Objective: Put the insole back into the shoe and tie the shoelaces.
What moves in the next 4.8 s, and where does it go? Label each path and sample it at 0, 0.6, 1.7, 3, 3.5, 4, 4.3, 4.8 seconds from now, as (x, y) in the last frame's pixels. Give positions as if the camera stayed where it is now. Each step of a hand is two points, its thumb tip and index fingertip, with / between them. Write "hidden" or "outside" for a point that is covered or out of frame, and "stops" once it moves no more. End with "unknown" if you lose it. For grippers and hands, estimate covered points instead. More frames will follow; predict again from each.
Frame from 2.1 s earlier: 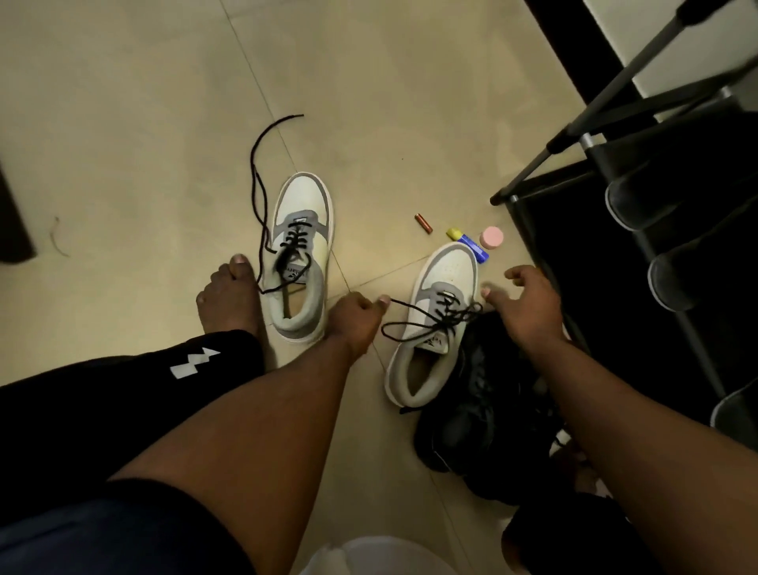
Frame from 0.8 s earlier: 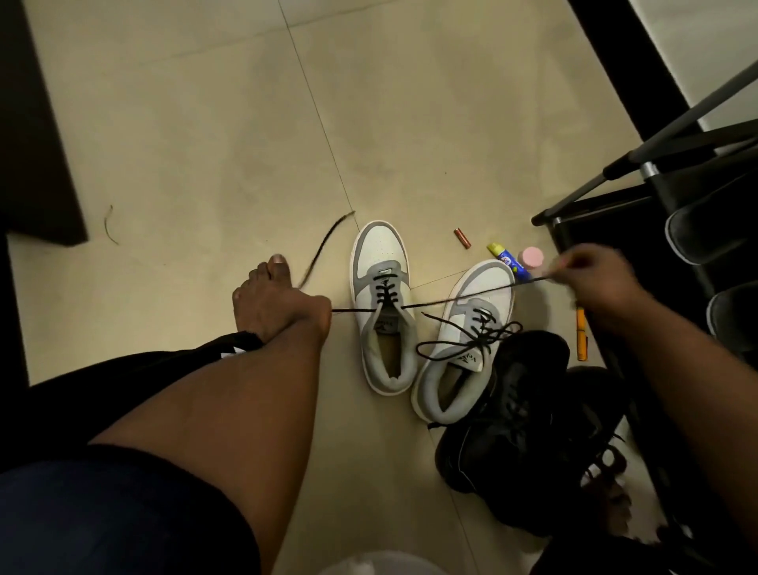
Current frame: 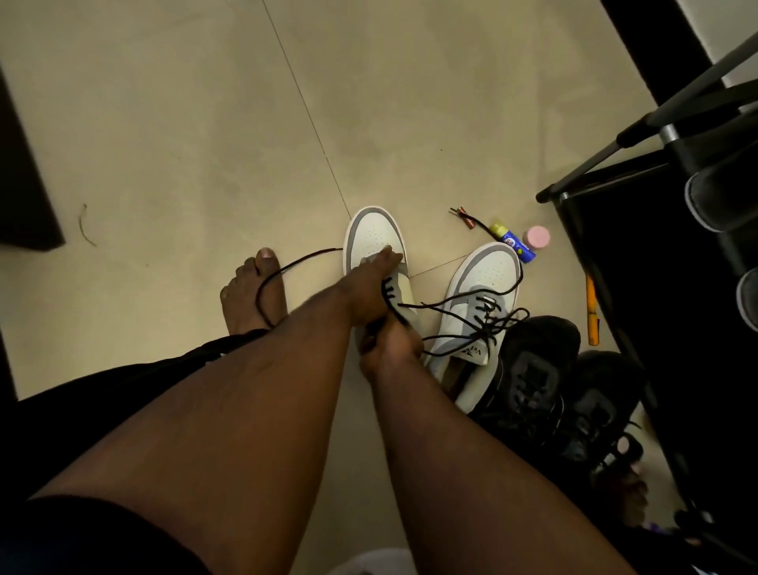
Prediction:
white and grey sneaker: (384, 290) (380, 292) (385, 272) (384, 254) stops
left hand: (386, 308)/(396, 253) (394, 274)/(384, 272) (348, 272)/(398, 233) (373, 251)/(362, 263) (370, 234)/(374, 229) (367, 230)/(370, 231) (375, 239)/(375, 237) (370, 232)/(368, 233)
right hand: (375, 307)/(376, 300) (389, 301)/(381, 303) (380, 283)/(388, 289) (416, 247)/(416, 252) (400, 230)/(386, 221) (398, 232)/(392, 232) (395, 239)/(389, 237) (396, 233)/(393, 235)

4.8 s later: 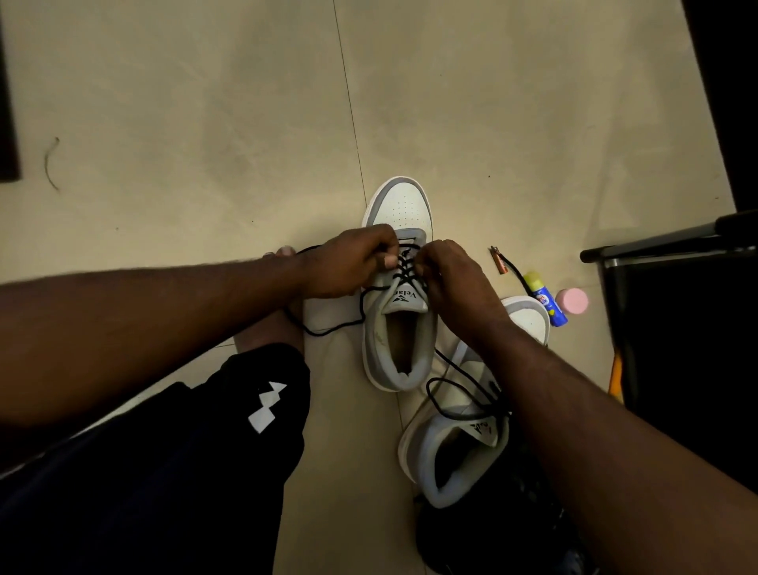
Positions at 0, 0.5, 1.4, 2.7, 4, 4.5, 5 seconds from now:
white and grey sneaker: (400, 285) (399, 286) (398, 285) outside (424, 352) (414, 348) (409, 335)
left hand: (392, 256)/(389, 257) (386, 260)/(385, 266) (388, 295)/(378, 298) unknown
right hand: (423, 266)/(418, 267) (418, 274)/(419, 272) (433, 287)/(433, 278) unknown

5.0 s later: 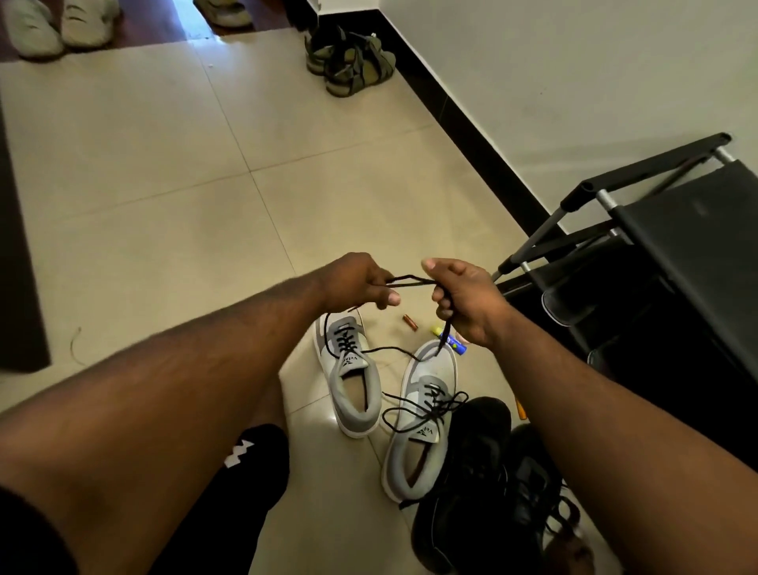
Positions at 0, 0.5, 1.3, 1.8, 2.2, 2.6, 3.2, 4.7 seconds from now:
white and grey sneaker: (348, 370) (347, 360) (349, 358) (349, 358) (346, 355) (349, 350) (346, 354) (345, 361)
left hand: (396, 301)/(381, 307) (284, 346)/(276, 365) (285, 351)/(280, 350) (322, 356)/(318, 352) (338, 374)/(325, 371) (312, 368)/(315, 370) (325, 305)/(319, 326) (343, 317)/(339, 319)
right hand: (424, 266)/(422, 273) (472, 325)/(472, 318) (431, 350)/(425, 342) (375, 350)/(371, 352) (377, 341)/(373, 347) (395, 333)/(395, 337) (367, 326)/(365, 333) (359, 352)/(349, 350)

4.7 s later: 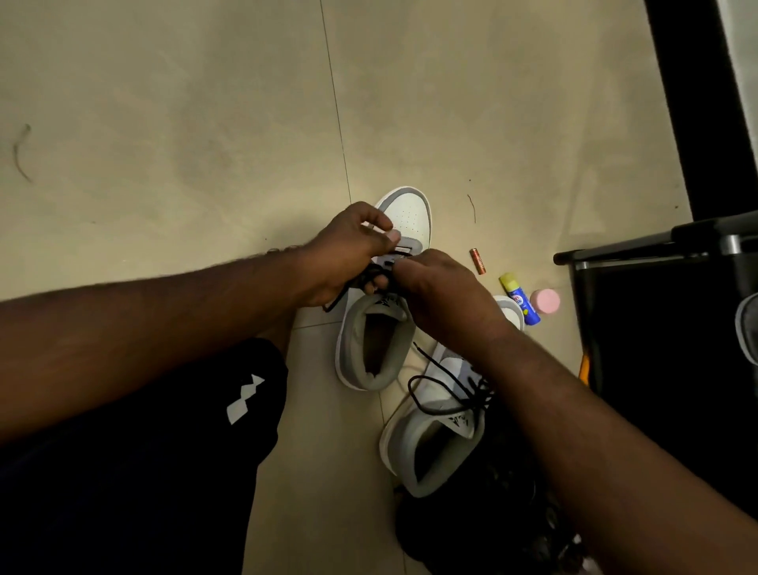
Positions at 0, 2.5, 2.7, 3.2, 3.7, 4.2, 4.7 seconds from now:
white and grey sneaker: (381, 296) (402, 346) (438, 464) hidden hidden hidden outside
white and grey sneaker: (448, 401) (480, 388) (521, 492) hidden hidden hidden hidden
left hand: (397, 231)/(390, 232) (406, 430)/(411, 413) (472, 538)/(466, 499) unknown
right hand: (405, 290)/(392, 284) (427, 478)/(439, 454) outside/(527, 558) unknown

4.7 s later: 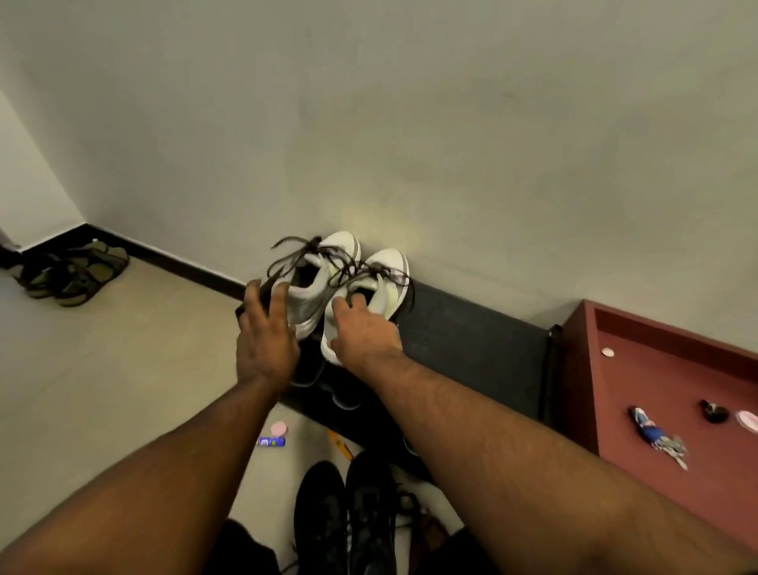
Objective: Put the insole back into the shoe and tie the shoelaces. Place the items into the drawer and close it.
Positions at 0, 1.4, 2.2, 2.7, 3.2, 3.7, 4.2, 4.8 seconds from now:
black shoe: (321, 519) (309, 550) (435, 332) (457, 308) (446, 323) (440, 332) stops
black shoe: (371, 512) (369, 547) (543, 320) (518, 328) (503, 338) (494, 351) stops
left hand: (288, 337)/(285, 290) (252, 542)/(234, 516) (536, 364)/(541, 317) (459, 357)/(475, 348) (435, 366)/(448, 342) (214, 435)/(226, 424) (216, 448)/(228, 437) (232, 458)/(229, 459)
right hand: (337, 336)/(338, 309) outside/(354, 565) (663, 331)/(598, 315) (529, 364)/(511, 351) (486, 377)/(477, 361) (304, 424)/(296, 413) (268, 432)/(266, 426) (263, 440)/(269, 436)

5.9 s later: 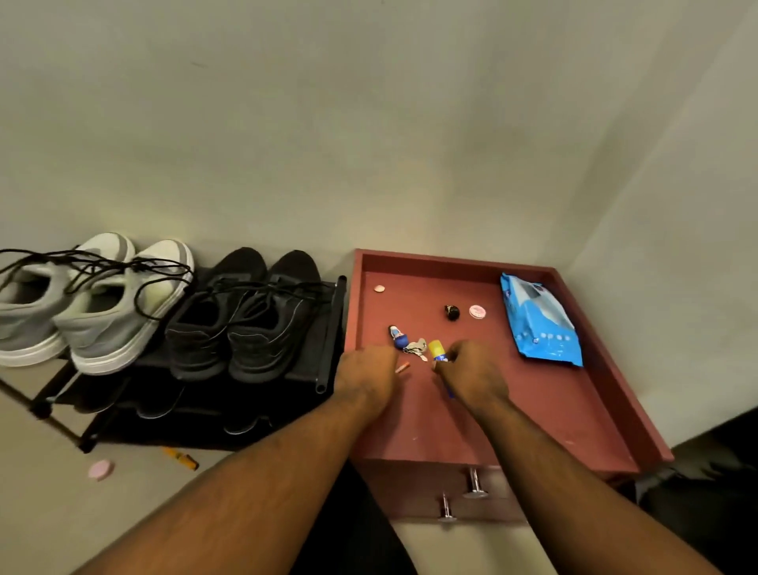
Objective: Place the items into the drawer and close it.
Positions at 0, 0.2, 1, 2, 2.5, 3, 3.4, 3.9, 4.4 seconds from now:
small copper battery: (403, 369) (401, 363) (385, 368) stops
blue and yellow glue stick: (441, 357) (437, 360) (437, 373) stops
orange pen: (180, 456) (180, 456) hidden (169, 449) (161, 451) (220, 458) (343, 383) (470, 355) (468, 386)
left hand: (400, 363)/(385, 364) (399, 356)/(385, 362) (216, 389)/(206, 401) (107, 480)/(116, 465) (135, 486)/(138, 470) (210, 383)/(209, 380) (309, 355)/(304, 350) (440, 382)/(433, 373) (368, 401)/(362, 406)
right hand: (435, 360)/(448, 370) (437, 364)/(444, 370) (236, 373)/(246, 374) (182, 472)/(181, 463) (182, 474)/(171, 479) (228, 434)/(220, 435) (364, 408)/(358, 399) (479, 380)/(475, 373) (391, 424)/(391, 426)

